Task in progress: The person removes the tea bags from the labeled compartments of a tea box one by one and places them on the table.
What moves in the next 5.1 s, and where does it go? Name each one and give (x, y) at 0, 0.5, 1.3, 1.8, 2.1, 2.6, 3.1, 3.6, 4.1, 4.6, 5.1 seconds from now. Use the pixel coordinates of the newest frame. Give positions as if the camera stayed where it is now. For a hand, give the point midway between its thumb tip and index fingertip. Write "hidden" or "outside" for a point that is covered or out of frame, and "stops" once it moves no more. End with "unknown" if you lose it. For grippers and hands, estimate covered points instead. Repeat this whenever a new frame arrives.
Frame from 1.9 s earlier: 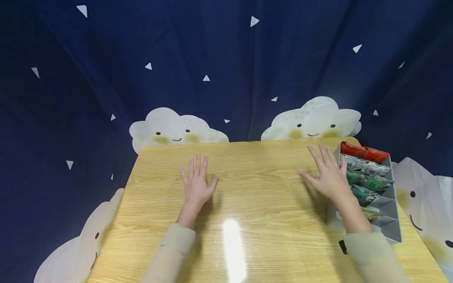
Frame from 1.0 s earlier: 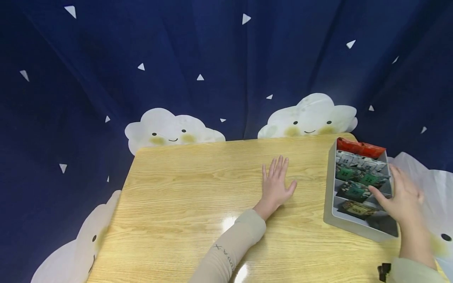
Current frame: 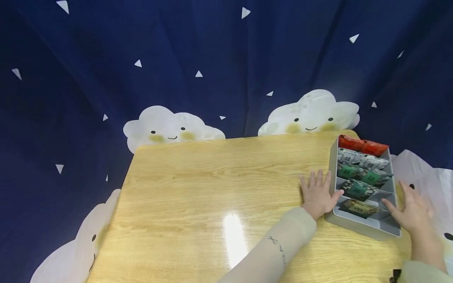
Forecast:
gray divided tea box: (365, 186) (364, 187) (354, 185) (344, 186) (336, 186) (322, 186) (308, 187) (299, 190) (294, 193) (290, 196) (288, 198)
right hand: (392, 188) (394, 190) (383, 188) (370, 187) (362, 186) (348, 185) (334, 185) (326, 189) (321, 192) (317, 195) (315, 197)

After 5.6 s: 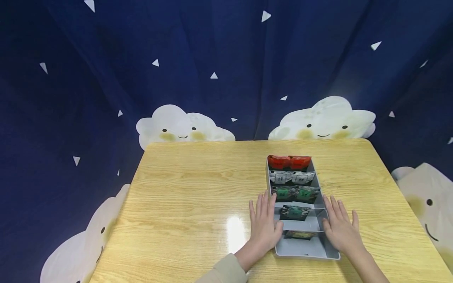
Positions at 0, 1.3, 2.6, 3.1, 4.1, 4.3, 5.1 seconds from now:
tea bag with yellow label: (299, 235) (302, 235) (274, 187) (249, 178) (256, 182) stops
left hand: (279, 206) (305, 231) (272, 183) (252, 173) stops

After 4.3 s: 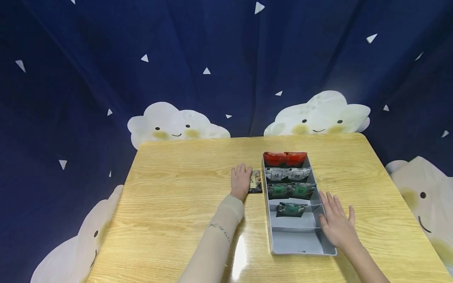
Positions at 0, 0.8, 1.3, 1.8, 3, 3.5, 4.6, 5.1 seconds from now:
tea bag with teal label: (291, 209) (291, 209) (291, 209) (291, 209) (295, 212) (295, 208) (261, 182) (232, 177)
left hand: (252, 172) (251, 170) (261, 165) (288, 181) (301, 204) (302, 204) (262, 175) (235, 172)

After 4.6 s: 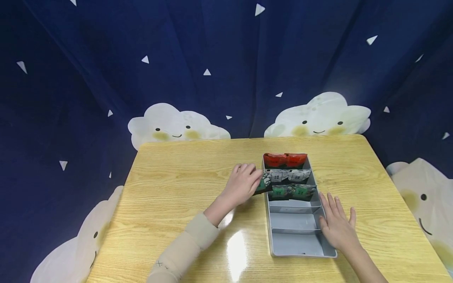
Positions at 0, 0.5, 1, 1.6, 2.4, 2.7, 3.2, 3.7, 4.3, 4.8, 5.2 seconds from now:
tea bag with teal label: (261, 183) (232, 178) (225, 182) stops
left hand: (262, 177) (235, 173) (230, 174) (232, 172) (233, 172) (233, 172) (244, 164) (271, 172) (287, 185) (287, 189) (288, 190)

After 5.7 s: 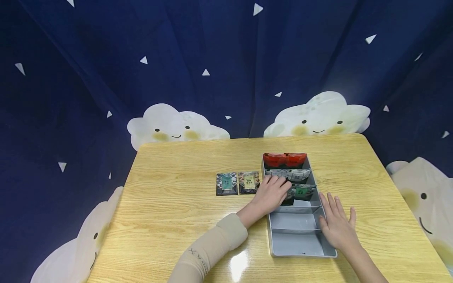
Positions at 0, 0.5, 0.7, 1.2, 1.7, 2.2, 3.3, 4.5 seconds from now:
tea bag with green label: (286, 197) (280, 181) (267, 177) (235, 173) (211, 180) (206, 185) stops
left hand: (290, 188) (281, 174) (267, 169) (236, 167) (215, 169) (210, 171) (211, 174) (250, 168)

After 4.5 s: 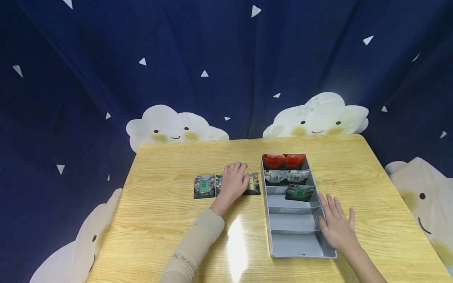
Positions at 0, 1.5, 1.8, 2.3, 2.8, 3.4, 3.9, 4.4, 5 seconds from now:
tea bag with green label: (299, 193) (306, 194) (307, 194) (309, 190) (290, 182) (235, 180) (200, 184) (184, 187) (184, 188)
left hand: (249, 169) (309, 191) (309, 192) (310, 188) (290, 178) (235, 173) (201, 176) (185, 179) (186, 177)

